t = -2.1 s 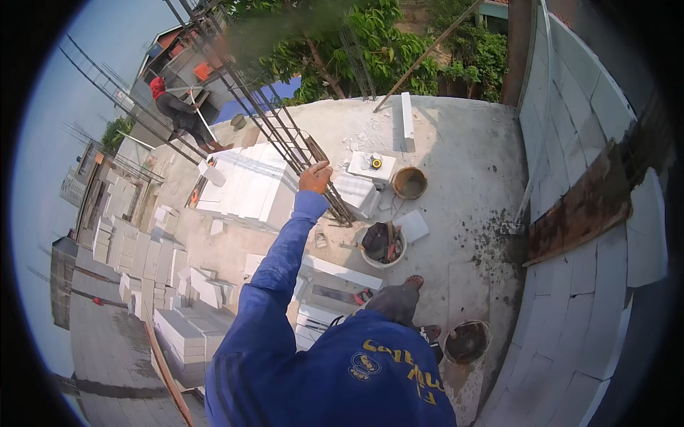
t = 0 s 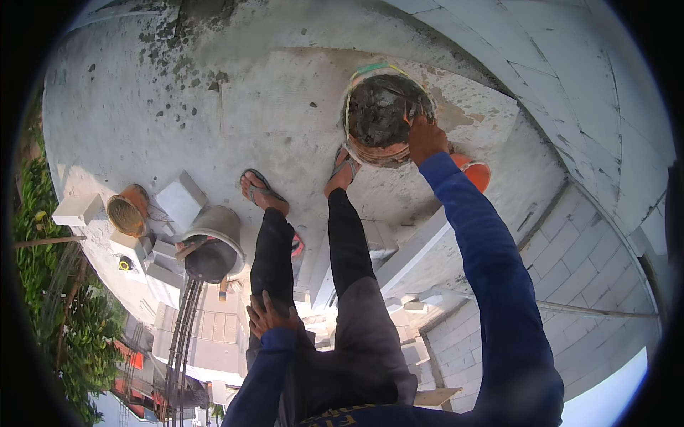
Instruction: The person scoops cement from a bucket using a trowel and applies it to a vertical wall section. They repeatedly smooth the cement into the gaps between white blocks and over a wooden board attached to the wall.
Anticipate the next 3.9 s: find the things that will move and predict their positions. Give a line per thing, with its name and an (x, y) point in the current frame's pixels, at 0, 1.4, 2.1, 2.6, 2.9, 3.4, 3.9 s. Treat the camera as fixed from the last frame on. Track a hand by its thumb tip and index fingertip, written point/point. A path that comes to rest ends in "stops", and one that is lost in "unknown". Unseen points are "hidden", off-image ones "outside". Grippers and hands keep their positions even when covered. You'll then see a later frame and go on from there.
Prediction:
steel trowel with wooden handle: (410, 117) (400, 121) (391, 134) (389, 121) (382, 109) (405, 127) (399, 136)
right hand: (414, 138)/(420, 127) (406, 117)/(396, 132) (395, 161)/(398, 150) (399, 139)/(401, 127) (397, 132)/(393, 115) (419, 150)/(418, 133) (406, 157)/(407, 140)

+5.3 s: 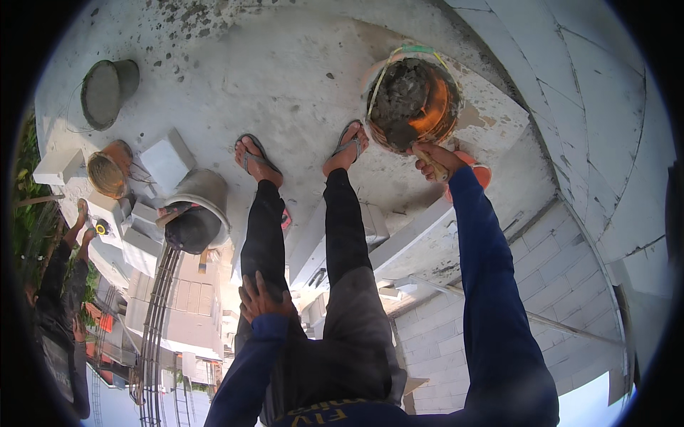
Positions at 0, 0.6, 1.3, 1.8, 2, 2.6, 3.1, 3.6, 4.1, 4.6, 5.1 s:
steel trowel with wooden handle: (411, 144) (422, 137) (442, 98) (435, 125) (451, 120) (399, 133) (393, 118) (453, 138) (400, 134) (409, 119) (456, 138)
left hand: (285, 297)/(256, 272) (281, 293)/(251, 266) (287, 293)/(257, 268) (286, 290)/(256, 266) (297, 217)/(278, 200) (367, 96)/(354, 96) (361, 97)/(348, 94) (362, 95)/(350, 95) (367, 98)/(355, 96) (362, 94)/(350, 92) (363, 93)/(350, 91)
right hand: (415, 141)/(406, 151) (425, 139)/(422, 137) (442, 107)/(443, 102) (438, 147)/(442, 138) (450, 141)/(459, 133) (396, 146)/(399, 146) (392, 104)/(385, 114) (453, 162)/(460, 155) (400, 148)/(406, 149) (421, 118)/(405, 124) (457, 164)/(466, 159)

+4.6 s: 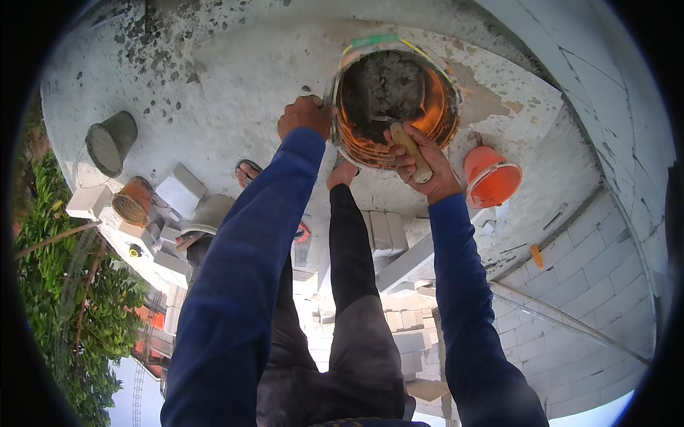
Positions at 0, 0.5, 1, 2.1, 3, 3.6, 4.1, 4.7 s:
steel trowel with wooden handle: (395, 128) (456, 146) (435, 112) (418, 165) (467, 164) (407, 168) (410, 117) (399, 109)
right hand: (411, 124)/(390, 136) (458, 180)/(470, 173) (439, 137)/(440, 129) (439, 173)/(414, 180) (470, 209)/(477, 187) (403, 205)/(411, 194) (407, 135)/(418, 128) (400, 140)/(409, 130)

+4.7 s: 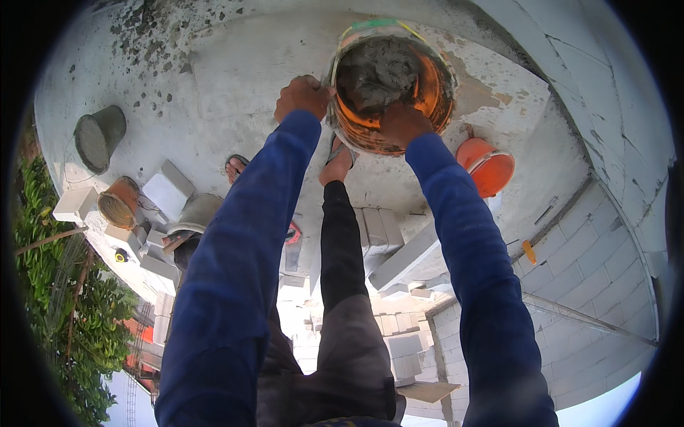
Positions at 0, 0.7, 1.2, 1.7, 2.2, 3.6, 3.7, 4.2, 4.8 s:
steel trowel with wooden handle: (385, 98) (396, 105) (403, 111) (403, 111) (403, 111) (403, 111) (403, 111) (419, 123) (424, 121)
large orange mortar bucket with green grip: (392, 90) (370, 91) (371, 92) (374, 94) stops
small orange pail with white handle: (486, 168) (486, 168) (486, 168) (474, 180) (423, 215) (417, 181) stops
left hand: (330, 92)/(314, 92) (307, 91)/(292, 92) (296, 85)/(280, 90) (300, 84)/(282, 88) (300, 153)/(274, 136) (363, 319)/(341, 285) (366, 318)/(342, 284) (381, 312)/(353, 280) (384, 312)/(359, 279)
right hand: (388, 127)/(396, 118) (420, 99)/(424, 104) (471, 187)/(446, 183) (455, 205)/(454, 199) (437, 255)/(434, 245) (433, 201)/(408, 203) (446, 171)/(440, 171) (426, 147)/(437, 139) (447, 170)/(457, 154)

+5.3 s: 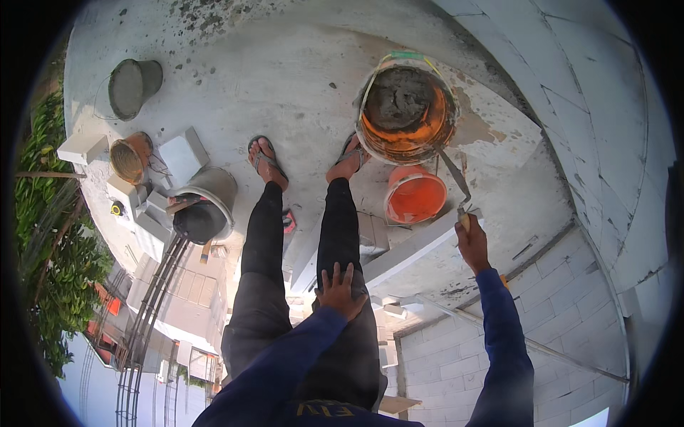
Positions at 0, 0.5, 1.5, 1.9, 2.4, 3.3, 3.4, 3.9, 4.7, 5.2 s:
steel trowel with wooden handle: (462, 192) (465, 199) (161, 74) (163, 81) (148, 70) hidden hidden hidden (149, 61) (168, 79)
left hand: (366, 299)/(350, 264) (390, 276)/(374, 241) (182, 229)/(178, 204) (180, 226)/(176, 203) (201, 221)/(192, 201) (109, 199)/(114, 197) (111, 197)/(119, 195) (126, 196)/(136, 191) (193, 223)/(175, 201) (184, 220)/(170, 199)
right hand: (458, 222)/(463, 216) (462, 224)/(460, 230) (156, 82)/(167, 71) (158, 91)/(170, 80) (147, 78)/(159, 66) unknown

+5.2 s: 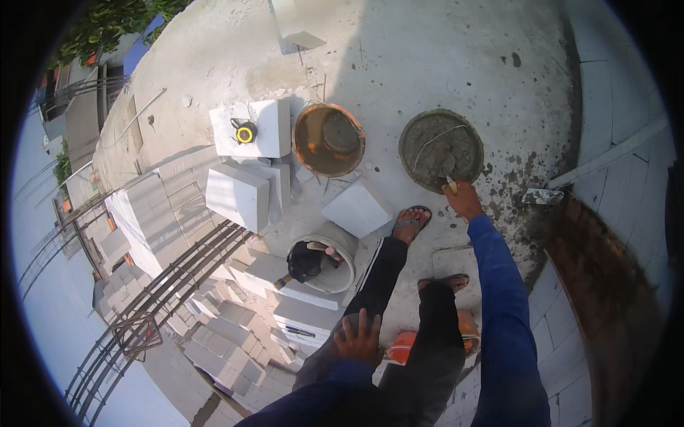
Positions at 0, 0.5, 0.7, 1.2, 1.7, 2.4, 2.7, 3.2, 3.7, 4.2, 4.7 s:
steel trowel with wooden handle: (448, 176) (472, 195) (508, 216) outside hidden hidden (511, 286) (461, 168) (462, 184) (554, 365) hidden
left hand: (385, 349)/(381, 318) (385, 339)/(390, 312) (394, 332)/(395, 307) (364, 309)/(349, 286) (337, 289)/(333, 270) (366, 283)/(355, 259) (373, 346)/(369, 313) (376, 349)/(368, 314) (374, 348)/(371, 313) (390, 319)/(378, 279) (376, 273)/(355, 232)
right hand: (453, 190)/(462, 190) (479, 216)/(487, 207) (501, 253)/(510, 241) outside unknown

